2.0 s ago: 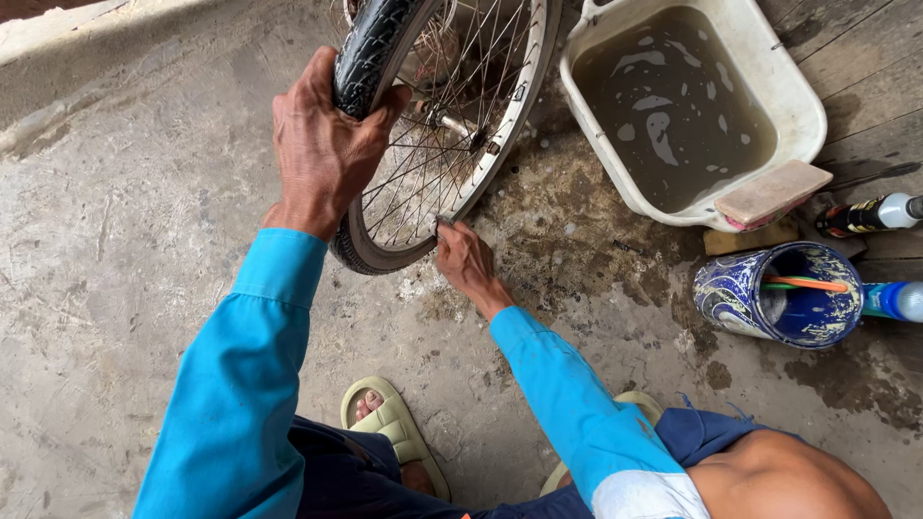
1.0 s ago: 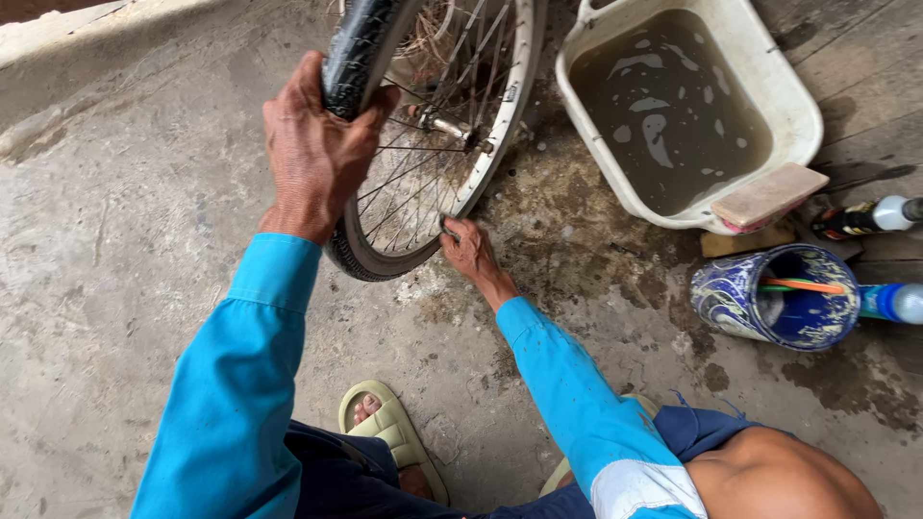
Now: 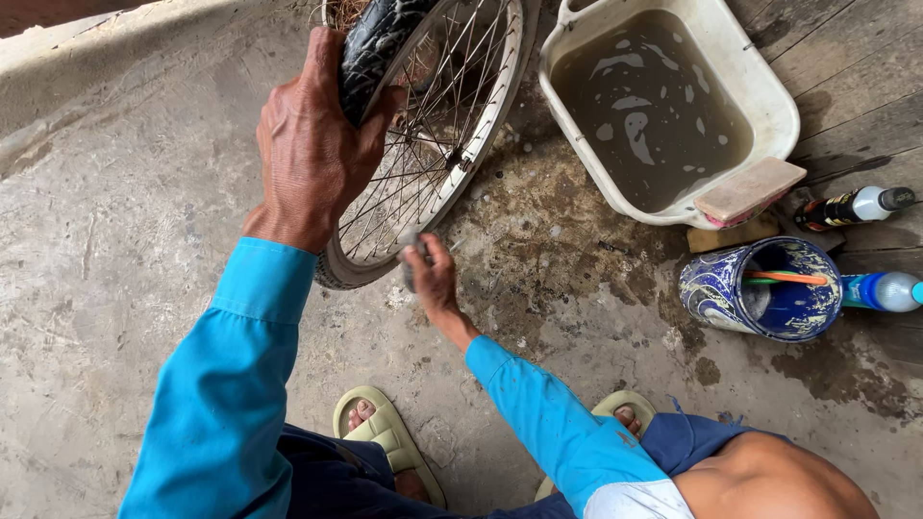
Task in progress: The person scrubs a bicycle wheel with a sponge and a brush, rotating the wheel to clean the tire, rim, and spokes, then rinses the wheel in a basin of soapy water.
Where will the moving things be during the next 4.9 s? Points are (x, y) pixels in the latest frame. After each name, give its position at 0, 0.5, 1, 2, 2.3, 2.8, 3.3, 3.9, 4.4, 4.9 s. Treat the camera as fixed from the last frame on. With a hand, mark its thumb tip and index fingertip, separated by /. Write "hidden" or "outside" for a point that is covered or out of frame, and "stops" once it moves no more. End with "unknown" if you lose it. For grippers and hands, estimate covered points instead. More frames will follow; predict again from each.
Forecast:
bicycle wheel: (425, 123) (423, 125) (421, 126) (410, 130) (412, 131) (416, 128) (415, 125) (420, 118) (426, 115) (405, 139)
small grey scrubbing sponge: (411, 257) (397, 259) (403, 236) (407, 246) (427, 229) (418, 247) (428, 218) (425, 230) (436, 205) (396, 255)
left hand: (399, 92)/(348, 47) (404, 101)/(352, 55) (400, 98)/(350, 46) (377, 87)/(324, 28) (382, 86)/(328, 26) (397, 93)/(351, 37) (394, 89)/(347, 12) (393, 77)/(337, 14) (405, 84)/(348, 33) (387, 116)/(341, 45)
right hand: (409, 253)/(407, 245) (396, 252)/(387, 246) (411, 254)/(404, 236) (414, 262)/(409, 241) (428, 239)/(426, 231) (412, 235)/(406, 218) (429, 229)/(425, 209) (434, 234)/(426, 221) (425, 211)/(430, 195) (389, 245)/(391, 249)

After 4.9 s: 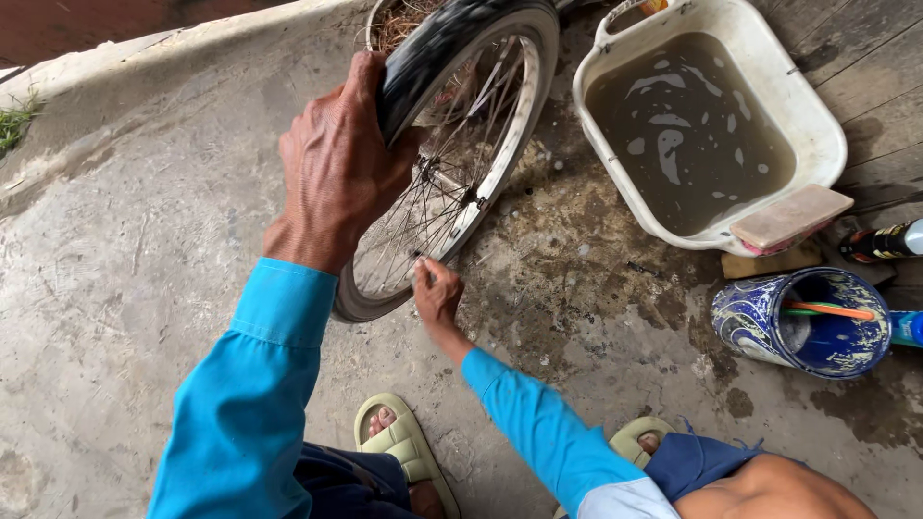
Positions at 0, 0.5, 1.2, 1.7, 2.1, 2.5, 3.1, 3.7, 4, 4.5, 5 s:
small grey scrubbing sponge: (423, 265) (415, 259) (421, 263) (413, 261) (454, 257) (433, 256) (447, 241) (461, 253) (463, 231) (461, 252) (475, 223)
left hand: (423, 134)/(385, 67) (440, 93)/(390, 40) (447, 65)/(392, 16) (428, 58)/(371, 23) (418, 63)/(366, 29) (453, 68)/(402, 22) (454, 68)/(409, 19) (457, 68)/(409, 17) (454, 70)/(408, 20) (452, 68)/(408, 21) (461, 72)/(413, 24)
right hand: (417, 256)/(419, 259) (408, 267)/(412, 255) (418, 266)/(424, 248) (418, 272)/(415, 249) (451, 263)/(449, 248) (427, 254)/(425, 235) (450, 249)/(451, 228) (466, 254)/(464, 237) (466, 246)/(459, 226) (466, 250)/(466, 231) (477, 231)/(472, 212)

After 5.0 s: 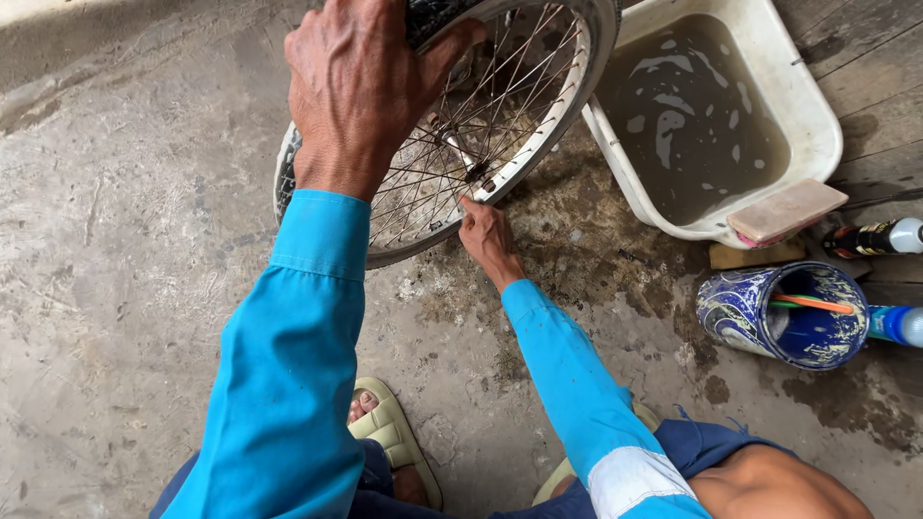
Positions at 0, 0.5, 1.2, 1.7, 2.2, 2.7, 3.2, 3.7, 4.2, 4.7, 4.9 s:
bicycle wheel: (450, 124) (457, 136) (458, 158) (455, 154) (461, 151) (466, 153) (468, 152) (467, 156) (468, 155) (464, 155) (431, 172)
small grey scrubbing sponge: (463, 203) (450, 228) (451, 273) (454, 244) (481, 239) (471, 250) (488, 225) (497, 244) (501, 226) (493, 224) (460, 240)
left hand: (470, 36)/outside (474, 68)/(431, 15) (466, 85)/(409, 57) (484, 68)/(440, 9) (494, 65)/(454, 4) (504, 69)/(467, 12) (504, 70)/(470, 14) (504, 71)/(472, 11) (510, 70)/(474, 8) (497, 79)/(458, 10) (489, 97)/(447, 47)
right hand: (464, 212)/(460, 191) (445, 227)/(442, 223) (443, 262)/(447, 247) (452, 253)/(450, 234) (475, 252)/(475, 232) (470, 257)/(471, 236) (486, 238)/(486, 218) (497, 241)/(500, 228) (497, 220)/(502, 224) (482, 215)/(494, 228) (450, 232)/(457, 240)

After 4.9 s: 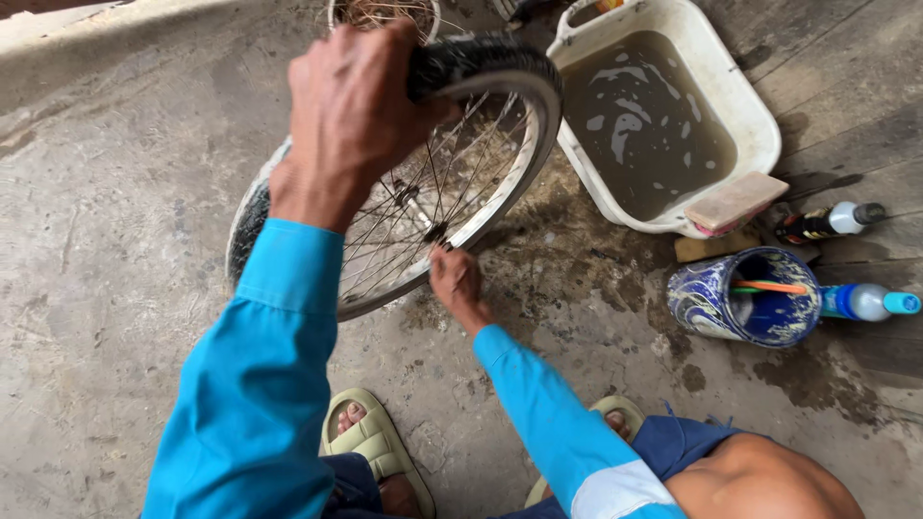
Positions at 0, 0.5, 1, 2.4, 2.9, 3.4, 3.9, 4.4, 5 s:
bicycle wheel: (404, 179) (425, 159) (435, 152) (436, 153) (404, 172) (438, 159) stops
small grey scrubbing sponge: (440, 249) (444, 245) (459, 251) (481, 222) (436, 258) (446, 256) (446, 233) (466, 239) (458, 240)
left hand: (454, 106)/(412, 62) (404, 128)/(367, 57) (409, 73)/(374, 25) (421, 75)/(368, 32) (444, 118)/(418, 16) (482, 87)/(444, 34) (474, 78)/(441, 35) (487, 77)/(447, 36) (481, 77)/(446, 27)
right hand: (430, 242)/(437, 250) (433, 234)/(441, 225) (461, 242)/(460, 234) (471, 220)/(477, 218) (425, 240)/(429, 228) (444, 250)/(448, 238) (445, 238)/(443, 231) (464, 241)/(467, 224) (458, 239)/(458, 229)

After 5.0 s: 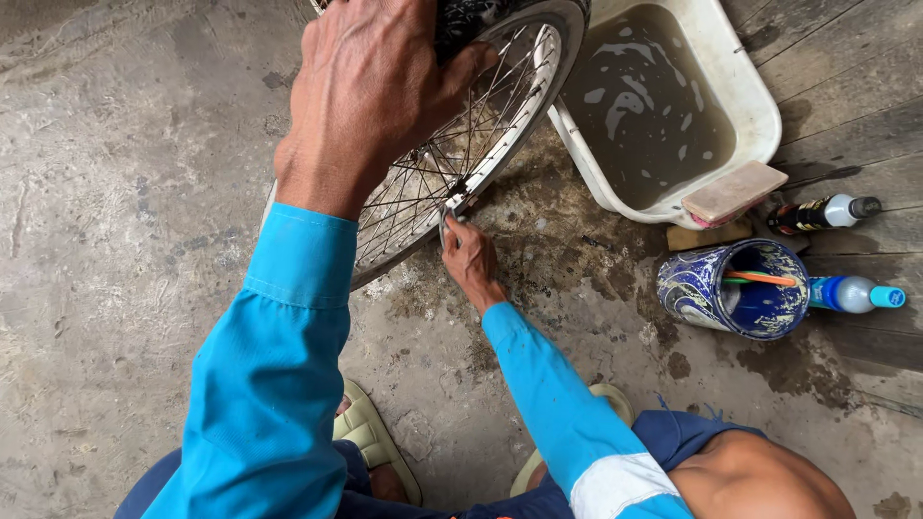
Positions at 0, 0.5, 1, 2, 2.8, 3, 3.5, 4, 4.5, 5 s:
bicycle wheel: (433, 141) (435, 135) (433, 139) (432, 133) (432, 125) (430, 122) (428, 122) (426, 125) (425, 134) (416, 142)
small grey scrubbing sponge: (446, 223) (474, 197) (458, 206) (496, 185) (517, 150) (515, 156) (521, 139) (527, 130) (543, 127) (523, 164)
left hand: (475, 55)/outside (485, 54)/outside (484, 54)/outside (482, 54)/outside (481, 48)/outside (483, 48)/outside (487, 47)/outside (487, 47)/(436, 2) (486, 46)/outside (488, 48)/(442, 6)
right hand: (445, 222)/(445, 211) (462, 192)/(481, 192) (458, 207)/(459, 190) (494, 188)/(494, 169) (508, 156)/(508, 136) (499, 165)/(498, 144) (516, 146)/(514, 130) (518, 137)/(521, 118) (537, 129)/(541, 113) (516, 123)/(516, 134)

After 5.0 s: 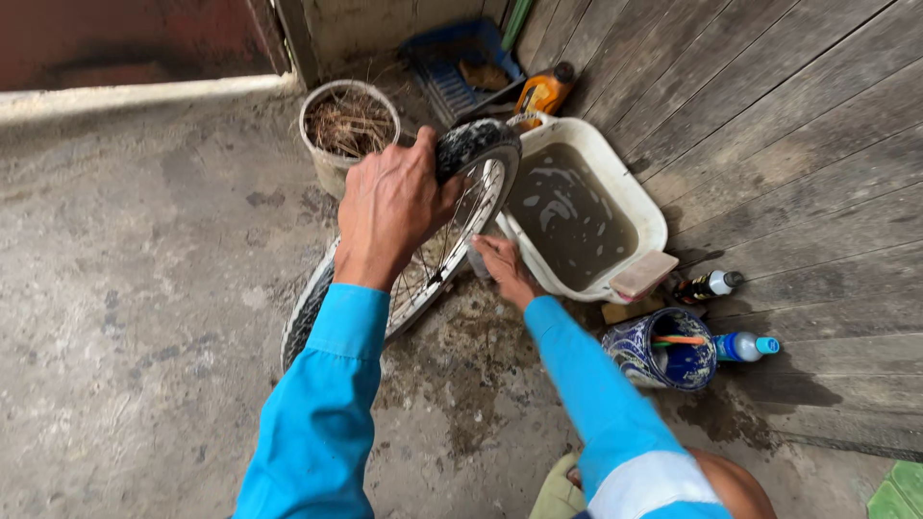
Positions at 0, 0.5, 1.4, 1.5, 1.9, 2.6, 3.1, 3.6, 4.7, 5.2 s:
bicycle wheel: (407, 248) (410, 246) (399, 252) (398, 250) (397, 251) (447, 198) (649, 135) (631, 144) (626, 135) (626, 139)
small grey scrubbing sponge: (479, 259) (470, 252) (639, 307) (656, 312) hidden hidden hidden hidden hidden hidden
left hand: (462, 179)/(426, 152) (455, 181)/(422, 155) (434, 186)/(394, 162) (437, 184)/(396, 161) (445, 183)/(398, 157) (458, 175)/(416, 126) (665, 110)/(671, 53) (652, 114)/(670, 64) (593, 93)/(586, 38) (558, 106)/(535, 57)
right hand: (471, 227)/(471, 235) (465, 209)/(460, 235) (598, 275)/(618, 280) (644, 302)/(661, 302) (602, 251)/(611, 252) (510, 216)/(521, 215) (509, 225)/(514, 237) (520, 236)/(514, 243) (571, 252)/(551, 256) (558, 243)/(539, 241)

